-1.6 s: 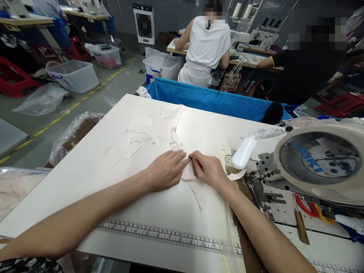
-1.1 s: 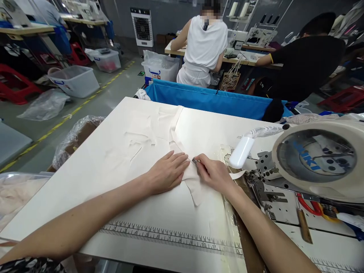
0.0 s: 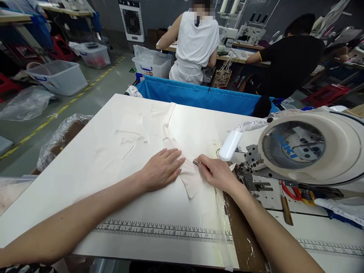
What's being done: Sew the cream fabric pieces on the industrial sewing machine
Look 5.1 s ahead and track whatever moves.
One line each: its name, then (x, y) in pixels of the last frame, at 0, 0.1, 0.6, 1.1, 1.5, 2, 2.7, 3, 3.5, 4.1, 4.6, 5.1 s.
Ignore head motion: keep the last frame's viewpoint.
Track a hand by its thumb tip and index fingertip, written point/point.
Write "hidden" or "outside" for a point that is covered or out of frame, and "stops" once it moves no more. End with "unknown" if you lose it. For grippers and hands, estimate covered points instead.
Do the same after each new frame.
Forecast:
cream fabric piece with trim: (187, 168) (187, 168) (189, 171) (189, 172) (191, 171) (195, 171) (202, 172) (203, 172) (202, 172) (208, 173) stops
small metal thread snips: (197, 162) (196, 162) (194, 161) (198, 164) (200, 166) (200, 164) (206, 167) (206, 165) (205, 167) (214, 169) (210, 170) (218, 170)
left hand: (180, 170)/(184, 160) (181, 170)/(185, 159) (183, 176)/(189, 165) (183, 175)/(189, 165) (184, 177)/(192, 165) (191, 183)/(195, 169) (200, 183)/(201, 171) (199, 186)/(203, 172) (200, 185)/(202, 171) (205, 188)/(207, 174) stops
right hand: (200, 164)/(199, 166) (199, 164)/(198, 165) (197, 163)/(195, 163) (201, 166)/(200, 167) (204, 168)/(203, 169) (204, 166)/(199, 163) (209, 169)/(205, 166) (210, 168)/(205, 165) (209, 169)/(205, 168) (218, 172)/(211, 169) (214, 172)/(208, 170) (223, 174)/(217, 172)

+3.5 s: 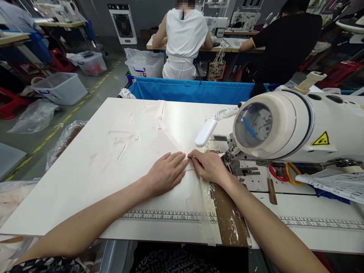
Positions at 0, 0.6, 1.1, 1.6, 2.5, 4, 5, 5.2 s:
cream fabric piece with trim: (188, 162) (193, 162) (193, 163) (194, 163) (195, 161) (183, 156) (185, 160) (184, 163)
small metal thread snips: (191, 157) (199, 158) (196, 159) (202, 158) (200, 162) hidden hidden hidden
left hand: (185, 173)/(188, 161) (189, 175)/(193, 163) (190, 175)/(194, 164) (189, 175)/(194, 164) (188, 177)/(195, 165) (178, 156)/(176, 151) (182, 162)/(182, 156) (181, 162)/(181, 154)
right hand: (194, 159)/(192, 158) (202, 160)/(197, 159) (199, 161)/(195, 159) (205, 161)/(202, 160) (204, 166)/(201, 165) (188, 161)/(188, 155) (192, 168)/(189, 165) (193, 170)/(191, 164)

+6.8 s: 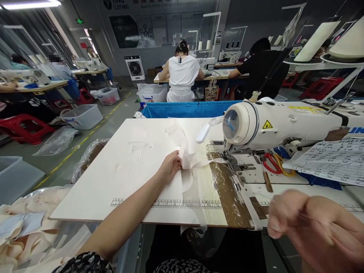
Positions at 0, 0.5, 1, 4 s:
cream fabric piece with trim: (185, 159) (182, 156) (180, 146) hidden
left hand: (183, 158)/(183, 156) (173, 147)/(173, 149) (170, 149)/(170, 139) unknown

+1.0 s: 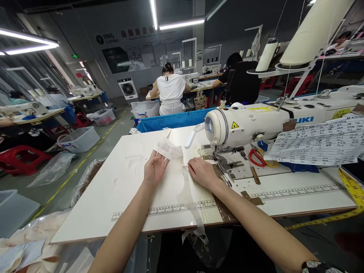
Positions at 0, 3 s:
right hand: (191, 166)/(190, 168) (239, 226)/(238, 228)

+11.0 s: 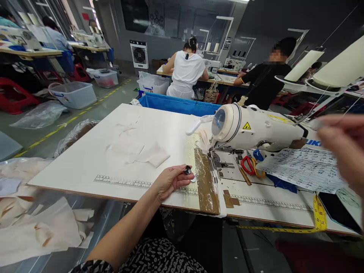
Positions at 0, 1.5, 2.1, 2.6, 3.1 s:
metal bobbin case: (188, 170) (207, 205) (197, 200) (192, 193) (191, 192)
left hand: (185, 167)/(190, 169) (213, 209)/(212, 203) (202, 202)/(199, 199) (193, 196)/(195, 189) (191, 195)/(192, 191)
right hand: (292, 147)/(293, 135) (223, 187)/(221, 191) (225, 200)/(222, 201) (197, 216)/(192, 215) (197, 219)/(190, 210)

